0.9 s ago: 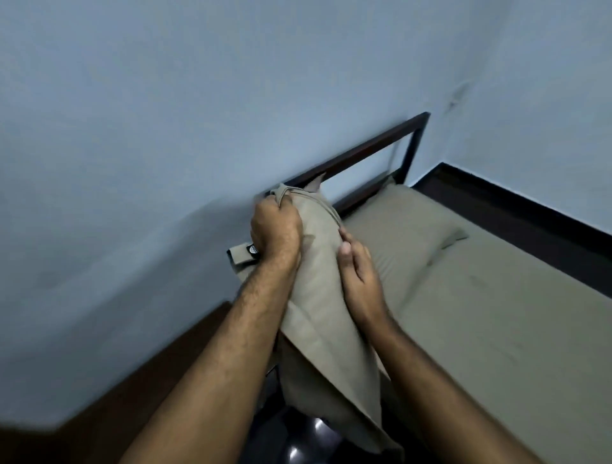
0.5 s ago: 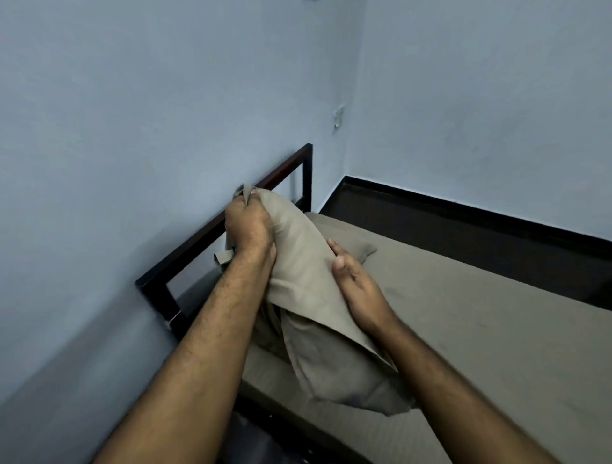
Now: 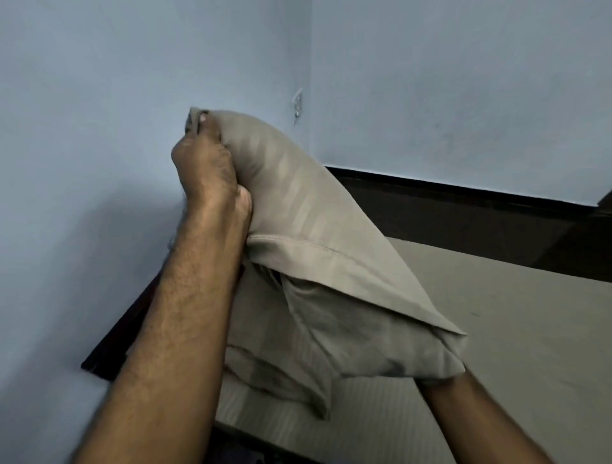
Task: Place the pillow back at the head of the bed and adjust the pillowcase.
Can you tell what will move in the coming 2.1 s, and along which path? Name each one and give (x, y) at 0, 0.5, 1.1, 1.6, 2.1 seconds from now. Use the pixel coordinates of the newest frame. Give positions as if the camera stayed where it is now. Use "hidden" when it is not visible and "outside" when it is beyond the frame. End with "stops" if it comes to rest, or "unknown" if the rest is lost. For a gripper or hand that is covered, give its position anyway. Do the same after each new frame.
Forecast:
beige pillow in striped pillowcase: (296, 307) (285, 268) (271, 262) (278, 287) (284, 288)

